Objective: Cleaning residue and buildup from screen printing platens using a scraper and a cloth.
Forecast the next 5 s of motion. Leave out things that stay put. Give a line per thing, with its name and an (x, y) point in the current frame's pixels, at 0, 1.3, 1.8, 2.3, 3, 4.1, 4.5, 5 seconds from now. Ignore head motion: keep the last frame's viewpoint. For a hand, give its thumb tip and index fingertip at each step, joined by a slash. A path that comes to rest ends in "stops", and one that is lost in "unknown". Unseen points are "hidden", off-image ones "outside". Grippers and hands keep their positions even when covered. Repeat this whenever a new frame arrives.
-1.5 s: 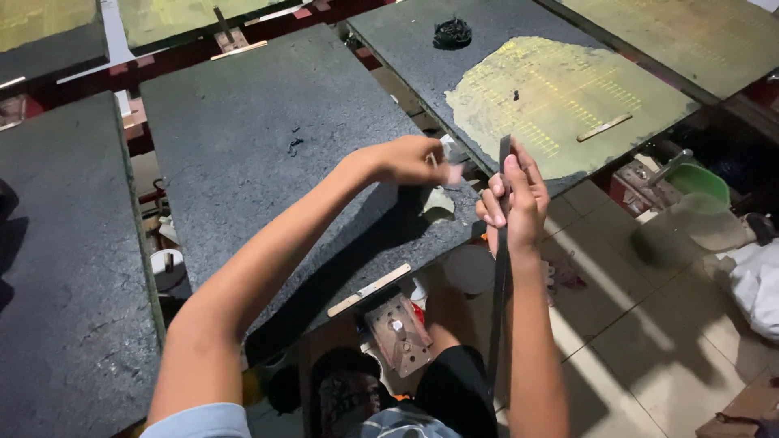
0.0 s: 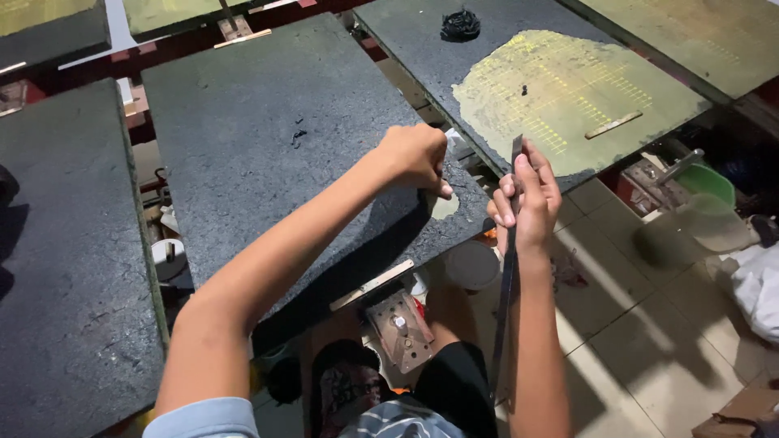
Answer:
left hand: (453, 197)/(434, 176) (425, 178)/(429, 167) (417, 181)/(419, 174) (422, 177)/(417, 173) (453, 186)/(421, 177) (425, 188)/(412, 187) (385, 159)/(377, 159) (356, 107)/(362, 96)
right hand: (524, 159)/(523, 141) (522, 162)/(522, 143) (523, 162)/(523, 144) (521, 161)/(521, 142) (516, 159)/(518, 140) (512, 155)/(514, 136) (509, 155)/(508, 135) (487, 158)/(482, 138)

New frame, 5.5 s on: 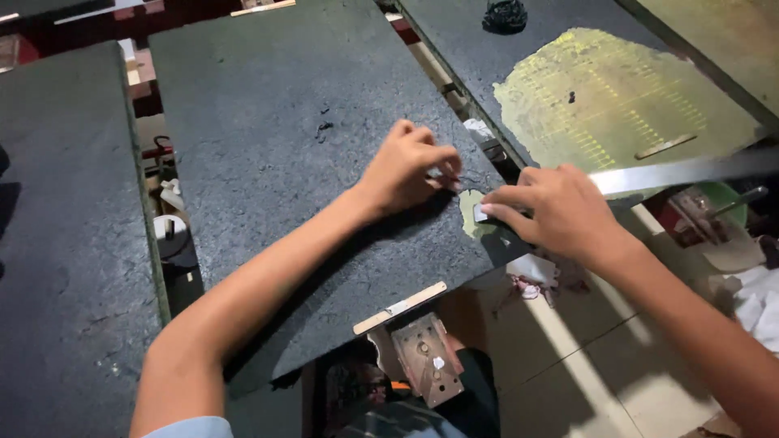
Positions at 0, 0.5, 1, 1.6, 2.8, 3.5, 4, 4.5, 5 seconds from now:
long metal ruler scraper: (645, 178) (601, 184) (561, 203) (593, 198) (582, 192) (586, 197) (574, 215) (576, 224) (572, 213)
left hand: (452, 186)/(450, 172) (459, 161)/(434, 179) (447, 144)/(429, 164) (443, 150)/(454, 133) (440, 109)/(414, 148) (436, 113)/(416, 138) (425, 94)/(416, 118) (431, 118)/(431, 114) (426, 105)/(420, 100)
right hand: (488, 208)/(492, 204) (472, 194)/(486, 199) (486, 177)/(489, 176) (474, 198)/(488, 211) (469, 196)/(484, 212) (472, 195)/(486, 208) (458, 191)/(480, 214) (473, 189)/(489, 207) (464, 187)/(477, 201)

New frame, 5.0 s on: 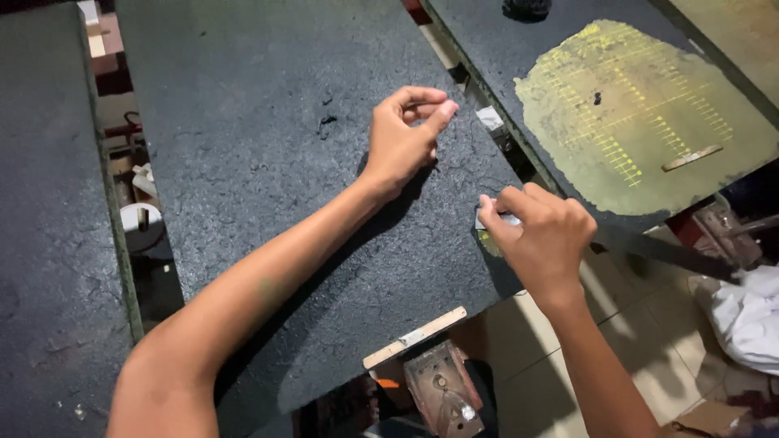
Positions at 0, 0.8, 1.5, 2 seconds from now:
long metal ruler scraper: (615, 240) (634, 232) (615, 248) (600, 245)
left hand: (452, 105)/(443, 97) (461, 107)/(447, 139) (458, 134)/(460, 123) (471, 116)/(470, 131)

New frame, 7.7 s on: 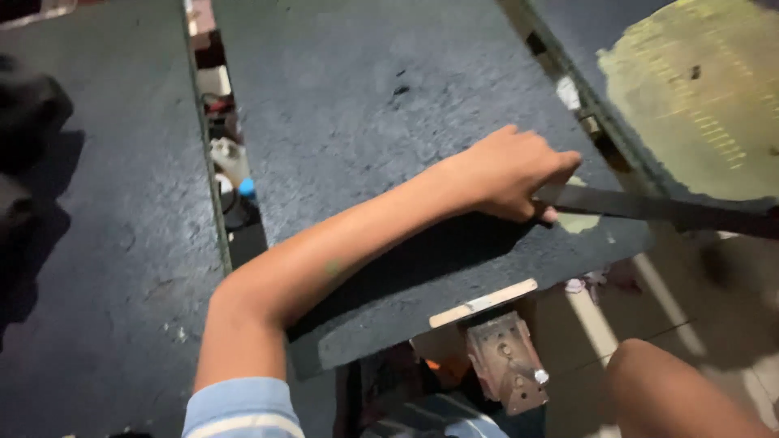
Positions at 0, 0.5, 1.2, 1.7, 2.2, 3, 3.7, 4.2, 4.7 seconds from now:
long metal ruler scraper: (663, 209) (663, 211) (664, 212) (671, 213) (677, 213) (763, 238) outside outside outside
left hand: (551, 221)/(555, 176) (549, 222)/(552, 177) (548, 222)/(554, 178) (550, 220)/(557, 178) (551, 220)/(559, 179) (541, 204)/(563, 165) (551, 211)/(557, 215) (551, 207)/(571, 199) (519, 154)/(588, 166)

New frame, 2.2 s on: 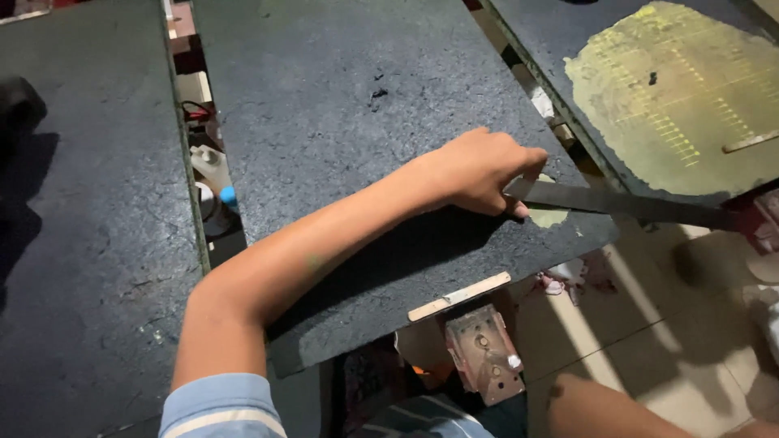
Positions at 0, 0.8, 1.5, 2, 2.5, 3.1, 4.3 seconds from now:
long metal ruler scraper: (633, 206) (707, 226) (752, 171) (757, 172) (757, 194) (754, 205) (749, 184)
left hand: (521, 215)/(527, 177) (510, 199)/(530, 163) (520, 206)/(526, 210) (521, 203)/(540, 195) (489, 153)/(553, 164) (524, 218)/(529, 219) (523, 184)/(555, 205)
right hand: (632, 346)/(645, 342) (595, 193)/(576, 172) (590, 219)/(585, 184) (582, 219)/(578, 183) (602, 219)/(597, 186) (597, 230)/(592, 189) (597, 214)/(595, 181)

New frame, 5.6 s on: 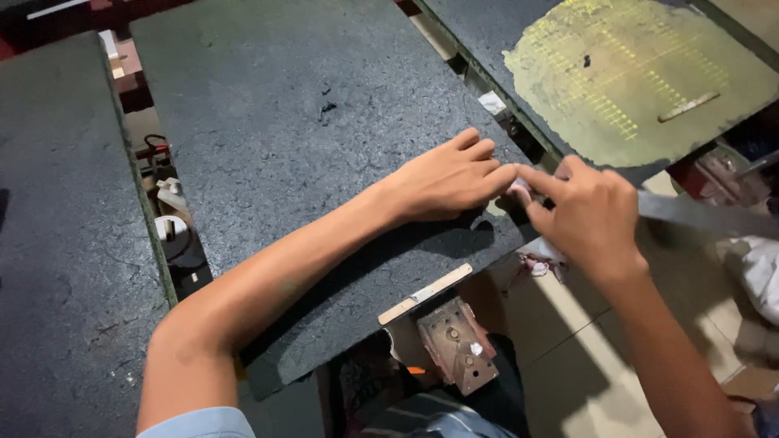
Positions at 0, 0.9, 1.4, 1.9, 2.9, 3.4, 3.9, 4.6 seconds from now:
long metal ruler scraper: (651, 207) (650, 224) (642, 228) (677, 254) (634, 247) (638, 225) (657, 220) (689, 249)
left hand: (496, 180)/(496, 179) (496, 188)/(491, 181) (485, 188)/(492, 178) (478, 223)/(487, 201) (486, 199)/(482, 182) (491, 192)/(486, 179) (486, 187)/(481, 181) (481, 183)/(458, 161)
right hand: (518, 185)/(519, 176) (513, 204)/(517, 190) (512, 207)/(518, 195) (586, 198)/(597, 184) (507, 199)/(506, 187) (509, 192)/(511, 181) (525, 202)/(526, 183) (559, 211)/(570, 185)

